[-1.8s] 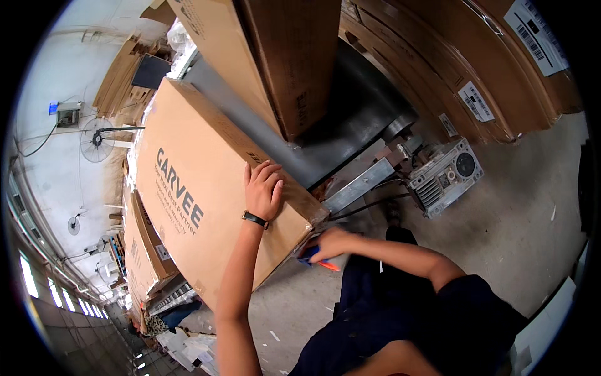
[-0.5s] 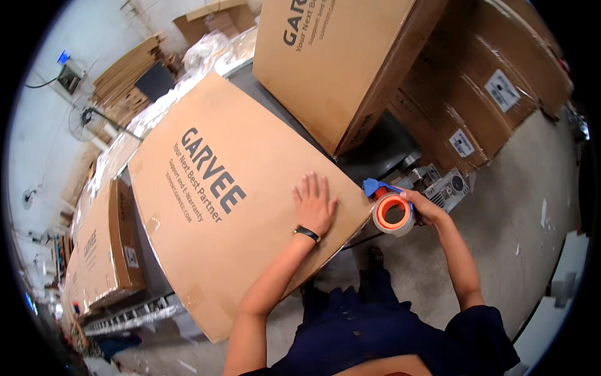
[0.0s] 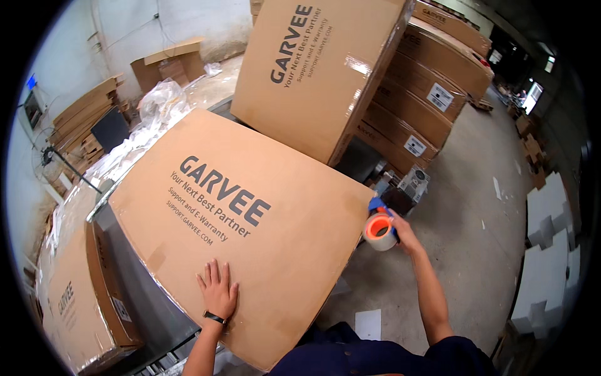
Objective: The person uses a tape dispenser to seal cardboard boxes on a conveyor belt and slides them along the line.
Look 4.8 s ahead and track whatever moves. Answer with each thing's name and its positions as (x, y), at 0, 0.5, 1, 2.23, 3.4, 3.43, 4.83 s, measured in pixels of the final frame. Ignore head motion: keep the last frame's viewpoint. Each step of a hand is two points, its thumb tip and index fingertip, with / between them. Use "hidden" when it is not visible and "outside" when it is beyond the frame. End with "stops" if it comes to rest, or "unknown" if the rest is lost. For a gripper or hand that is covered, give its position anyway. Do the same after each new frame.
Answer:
blue and orange tape dispenser: (379, 227) (346, 289) (305, 360) outside (435, 209) (428, 196) (264, 194)
large flat GARVEE cardboard box: (246, 221) (242, 215) (244, 211) (240, 206) (224, 218) (222, 207) (214, 228)
left hand: (238, 284)/(226, 263) (245, 270)/(235, 252) (269, 289)/(266, 265) (329, 280)/(334, 263) (312, 214)/(302, 202) (295, 220)/(281, 209) (258, 343)/(235, 340)
right hand: (389, 217)/(386, 210) (359, 284)/(357, 269) (313, 366)/(317, 348) outside (447, 206)/(437, 205) (444, 196)/(433, 196) (279, 188)/(265, 190)

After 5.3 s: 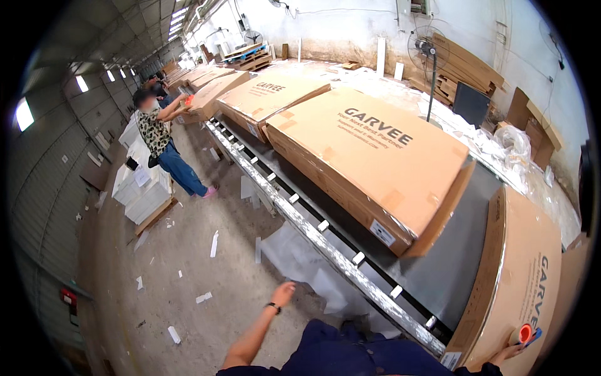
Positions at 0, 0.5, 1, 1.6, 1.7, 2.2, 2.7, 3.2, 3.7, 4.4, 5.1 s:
blue and orange tape dispenser: (525, 335) (463, 291) (455, 271) (477, 238) (472, 240) (400, 244) (374, 237) (377, 248) (372, 263) (391, 198) (368, 239)
large flat GARVEE cardboard box: (366, 150) (359, 150) (369, 171) (365, 163) (365, 165) (369, 161) stops
left hand: (293, 288)/(294, 284) (268, 119)/(264, 118) (287, 124)/(282, 119) (335, 199)/(356, 178) (334, 200)/(354, 181) (337, 194)/(355, 177) (338, 192)/(354, 179) (340, 196)/(355, 185) (343, 193)/(356, 181) (354, 208)/(370, 196) (358, 209)/(373, 198)
right hand: (525, 335)/(524, 325) (467, 308)/(466, 296) (457, 279)/(461, 276) (460, 252)/(480, 255) (438, 251)/(466, 257) (390, 254)/(408, 255) (357, 233)/(374, 255) (357, 245)/(375, 261) (365, 280)/(375, 268) (389, 193)/(406, 198) (361, 233)/(379, 238)

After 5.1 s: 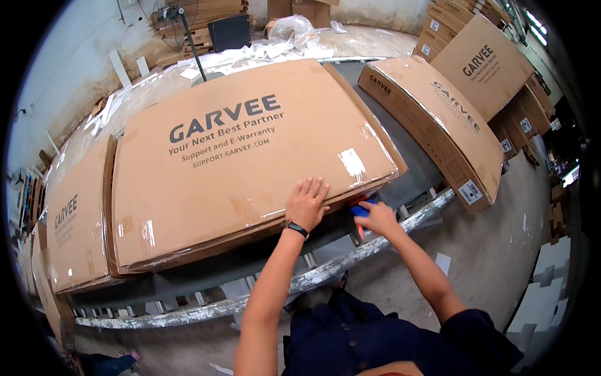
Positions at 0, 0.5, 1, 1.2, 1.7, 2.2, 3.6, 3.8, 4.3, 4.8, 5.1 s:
blue and orange tape dispenser: (362, 214) (363, 266) (280, 127) (248, 207) (279, 286) (272, 263) (171, 311) (180, 290) (163, 284) (208, 220) (220, 299)
left hand: (326, 208)/(327, 185) (295, 228)/(297, 189) (214, 249)/(209, 223) (215, 249)/(209, 227) (221, 246)/(212, 225) (216, 248)/(207, 223) (159, 266)/(148, 250) (162, 269)/(150, 253) (176, 266)/(165, 234) (200, 253)/(188, 222) (193, 253)/(183, 224)
right hand: (356, 219)/(364, 204) (372, 259)/(368, 248) (283, 145)/(295, 115) (239, 205)/(250, 186) (274, 297)/(286, 274) (270, 266)/(279, 247) (167, 327)/(176, 309) (174, 305)/(185, 286) (159, 294)/(173, 269) (190, 213)/(213, 205) (210, 316)/(227, 298)

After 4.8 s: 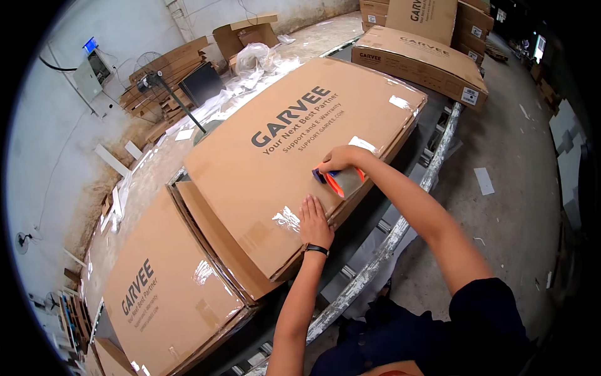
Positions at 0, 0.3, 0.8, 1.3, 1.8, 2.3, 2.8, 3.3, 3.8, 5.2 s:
blue and orange tape dispenser: (336, 180) (378, 239) (395, 205) (397, 126) (426, 166) (418, 165) (469, 169) (448, 106) (426, 117) (459, 117)
large flat GARVEE cardboard box: (296, 150) (296, 150) (296, 150) (296, 150) (296, 150) (296, 150) (296, 150) (312, 130) (327, 116) (387, 80)
left hand: (331, 224)/(314, 197) (325, 227)/(309, 202) (344, 218)/(321, 189) (380, 166)/(371, 139) (377, 165)/(369, 140) (379, 160)/(367, 138) (430, 100)/(425, 86) (404, 98)/(401, 100) (403, 98)/(401, 100) (442, 106)/(440, 106)
right hand: (323, 177)/(329, 170) (379, 261)/(380, 238) (399, 193)/(390, 188) (394, 124)/(387, 120) (429, 177)/(421, 162) (417, 159)/(409, 158) (479, 162)/(461, 169) (458, 110)/(450, 110) (427, 110)/(415, 116) (465, 111)/(457, 117)

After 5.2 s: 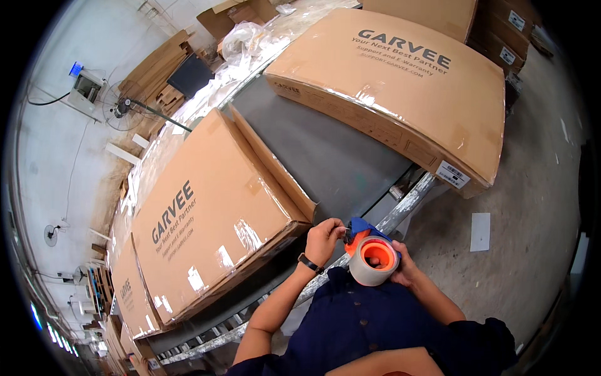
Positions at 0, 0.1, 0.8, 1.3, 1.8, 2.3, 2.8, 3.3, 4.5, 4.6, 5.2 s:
blue and orange tape dispenser: (370, 253) (372, 256) (431, 231) (315, 223) (317, 224) (296, 268) (359, 192) (319, 220) (392, 218) (393, 222) (316, 219)
large flat GARVEE cardboard box: (207, 221) (207, 221) (211, 202) (214, 187) (212, 190) (210, 204) (213, 198) (219, 188) (199, 222) (201, 219) (198, 223)
left hand: (341, 228)/(339, 226) (341, 231)/(341, 232) (300, 199)/(293, 200) (282, 199)/(278, 203) (280, 198)/(275, 201) (281, 193)/(276, 197) (281, 196)/(276, 200) (281, 197)/(276, 200) (323, 229)/(323, 215) (320, 231)/(320, 216) (206, 273)/(194, 267)
right hand: (396, 240)/(371, 248) (394, 241)/(371, 250) (448, 235)/(433, 232) (323, 215)/(313, 208) (323, 214)/(312, 209) (302, 267)/(296, 258) (373, 186)/(366, 178) (323, 212)/(311, 205) (410, 214)/(398, 204) (411, 215)/(399, 211) (318, 206)/(312, 201)

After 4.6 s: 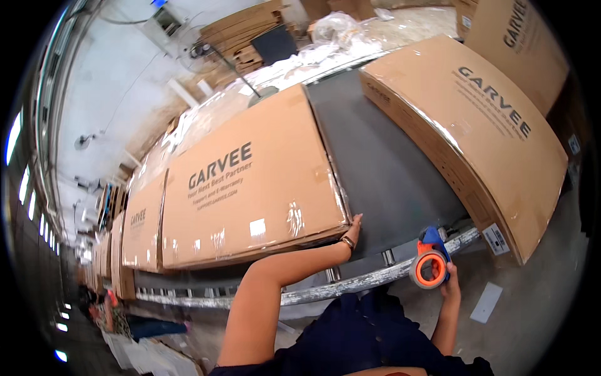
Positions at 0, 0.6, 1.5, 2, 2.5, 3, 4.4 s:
blue and orange tape dispenser: (430, 261) (367, 231) (330, 247) (267, 262) (198, 274) (193, 273) (157, 272)
large flat GARVEE cardboard box: (246, 183) (241, 185) (246, 189) (246, 189) (233, 192) (232, 192) (227, 196)
left hand: (358, 241)/(364, 227) (229, 237)/(219, 226) (183, 242)/(175, 234) (183, 243)/(178, 236) (175, 246)/(177, 244) (173, 237)/(176, 232) (151, 278)/(156, 273)
right hand: (449, 262)/(439, 254) (377, 220)/(369, 212) (339, 247)/(342, 237) (268, 263)/(281, 250) (192, 274)/(206, 267) (186, 272)/(197, 268) (151, 274)/(164, 271)

